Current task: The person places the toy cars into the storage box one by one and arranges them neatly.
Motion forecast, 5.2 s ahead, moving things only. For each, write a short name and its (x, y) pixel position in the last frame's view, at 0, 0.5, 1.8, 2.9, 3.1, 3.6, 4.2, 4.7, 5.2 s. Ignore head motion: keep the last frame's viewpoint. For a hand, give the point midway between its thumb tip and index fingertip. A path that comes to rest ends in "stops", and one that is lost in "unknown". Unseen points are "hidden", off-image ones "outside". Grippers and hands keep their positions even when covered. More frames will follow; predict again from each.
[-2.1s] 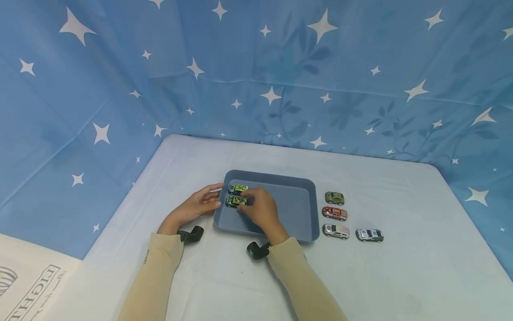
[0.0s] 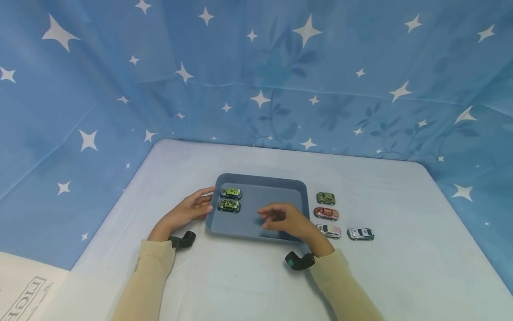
right hand: (264, 220) (272, 220) (298, 222) (335, 221) (341, 221) (353, 219) (357, 226) (362, 232) (364, 236)

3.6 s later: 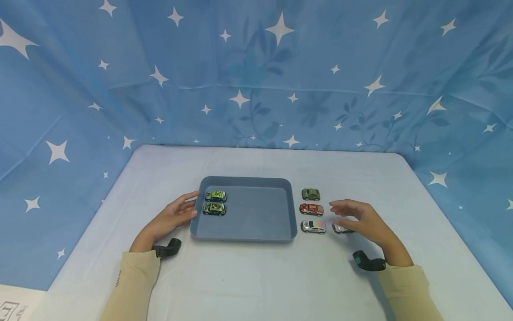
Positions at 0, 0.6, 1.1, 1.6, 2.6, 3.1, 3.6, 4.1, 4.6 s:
silver and dark green toy car: (342, 228) (342, 228) (342, 228) (346, 225) (343, 223) (337, 223) (331, 222) (319, 220) (308, 219)
right hand: (336, 214) (340, 220) (346, 226) (348, 229) (346, 228) (340, 227) (333, 226) (322, 224) (311, 221)

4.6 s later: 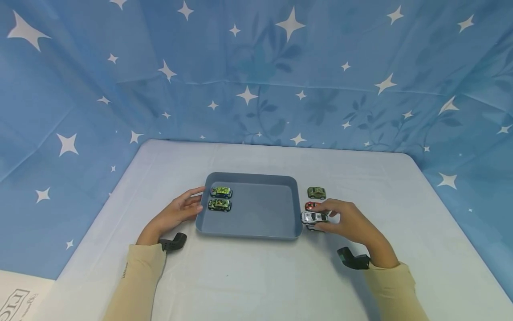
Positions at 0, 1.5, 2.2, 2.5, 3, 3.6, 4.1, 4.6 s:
silver and dark green toy car: (315, 218) (277, 215) (267, 215) (259, 217) (249, 218) (240, 217) (234, 217) (229, 217)
right hand: (317, 220) (280, 219) (270, 218) (262, 221) (251, 221) (241, 221) (235, 220) (230, 220)

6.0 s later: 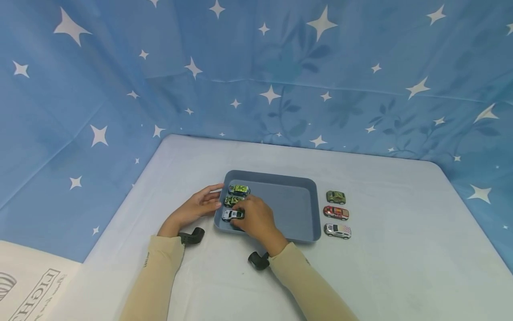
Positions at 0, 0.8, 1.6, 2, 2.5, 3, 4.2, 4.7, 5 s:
right hand: (235, 218) (240, 216) (257, 223) (267, 221) (280, 219) (293, 215) (328, 198) (341, 193) (343, 192)

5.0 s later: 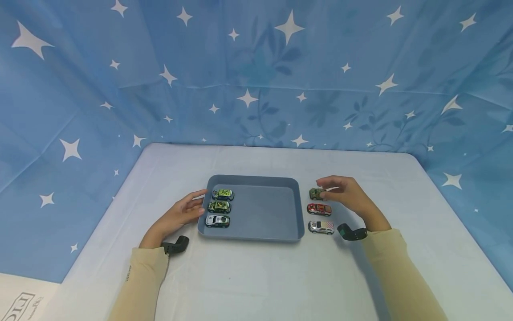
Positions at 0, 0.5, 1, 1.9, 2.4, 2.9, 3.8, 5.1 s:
olive camouflage toy car: (318, 193) (318, 193) (318, 193) (319, 194) (321, 195) (324, 194) (320, 193) (298, 189)
right hand: (324, 189) (326, 189) (326, 191) (322, 194) (325, 195) (328, 195) (325, 194) (303, 190)

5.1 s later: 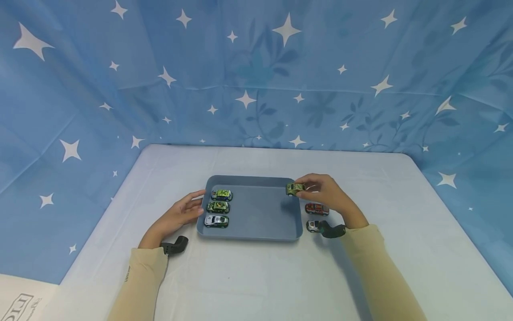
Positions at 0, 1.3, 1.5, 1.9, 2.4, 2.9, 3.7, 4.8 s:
olive camouflage toy car: (296, 188) (271, 189) (268, 189) (262, 189) (257, 190) (254, 192) (250, 195) (249, 196)
right hand: (301, 190) (275, 191) (271, 191) (265, 190) (260, 191) (256, 193) stops

